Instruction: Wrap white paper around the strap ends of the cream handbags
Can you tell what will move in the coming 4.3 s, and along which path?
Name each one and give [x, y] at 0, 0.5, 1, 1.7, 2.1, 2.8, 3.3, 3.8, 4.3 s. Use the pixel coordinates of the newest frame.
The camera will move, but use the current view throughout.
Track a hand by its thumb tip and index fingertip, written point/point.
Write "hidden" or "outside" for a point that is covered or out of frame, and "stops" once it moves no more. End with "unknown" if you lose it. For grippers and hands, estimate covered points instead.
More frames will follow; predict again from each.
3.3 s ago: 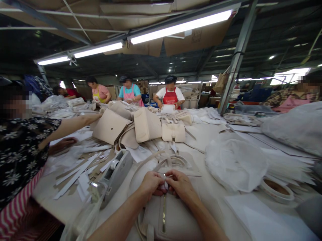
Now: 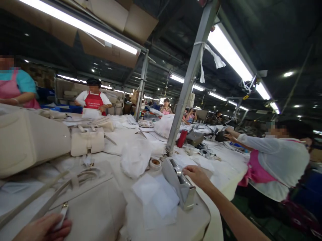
cream handbag with gold zipper and buckles: hidden hidden [88, 225] [81, 227] [83, 229] [80, 233] [78, 237] outside [79, 231]
right hand: [184, 169]/[184, 175] [188, 183]/[191, 185] [177, 224]/[182, 230] [67, 213]/[67, 212] [68, 215]/[65, 216] [67, 218]/[69, 204] [59, 215]/[70, 203] [63, 217]/[66, 217] [61, 213]/[66, 213]

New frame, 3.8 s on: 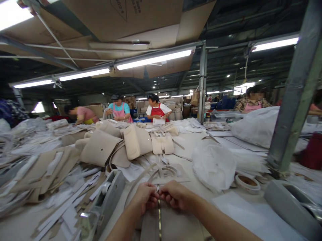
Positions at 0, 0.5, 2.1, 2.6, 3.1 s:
cream handbag with gold zipper and buckles: [174, 220] [171, 211] [172, 215] [170, 217] [168, 218]

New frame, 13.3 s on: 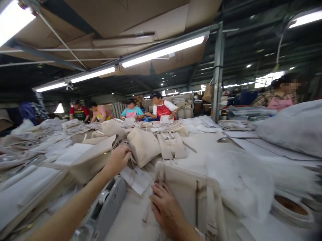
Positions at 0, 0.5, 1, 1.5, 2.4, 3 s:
cream handbag with gold zipper and buckles: [186, 201] [183, 214] [178, 226] [179, 224] [178, 213] [177, 217]
left hand: [130, 153]/[132, 154] [159, 187]/[154, 184] [150, 205]/[149, 198] [152, 205]/[149, 193] [155, 206]/[152, 199] [158, 201]/[156, 202]
right hand: [155, 205]/[148, 201] [228, 225]/[222, 216] [198, 208]/[210, 222] [210, 231]/[205, 222] outside outside

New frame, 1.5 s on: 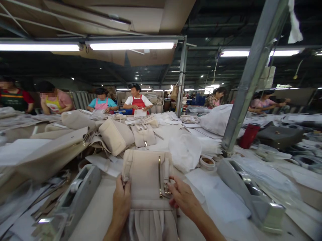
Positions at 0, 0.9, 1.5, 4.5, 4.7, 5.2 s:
cream handbag with gold zipper and buckles: [148, 187] [148, 181] [147, 184] [146, 180] [146, 178] [146, 170]
white wrapping paper sheet: hidden [202, 182] [201, 183] hidden [133, 189] [128, 173]
left hand: [127, 181]/[124, 174] [130, 179]/[127, 177] [133, 176]/[130, 178] [128, 183]/[124, 179] [126, 186]/[125, 178] [128, 183]/[124, 180]
right hand: [167, 183]/[165, 180] [218, 197]/[210, 190] [218, 196]/[205, 186] unknown

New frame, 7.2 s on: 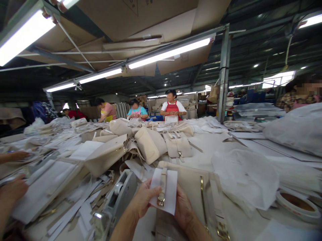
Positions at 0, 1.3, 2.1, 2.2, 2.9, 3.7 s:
white wrapping paper sheet: [164, 190] [162, 192] [160, 195] [160, 195] [162, 196] [163, 196]
left hand: [165, 189]/[163, 181] [168, 196]/[168, 180] [163, 192]/[165, 185] [163, 193]/[165, 185] [170, 203]/[166, 184] [163, 204]/[159, 176]
right hand: [169, 180]/[162, 179] [166, 179]/[164, 183] [163, 174]/[164, 181] [163, 175]/[164, 182] [164, 177]/[165, 182] [171, 175]/[168, 183]

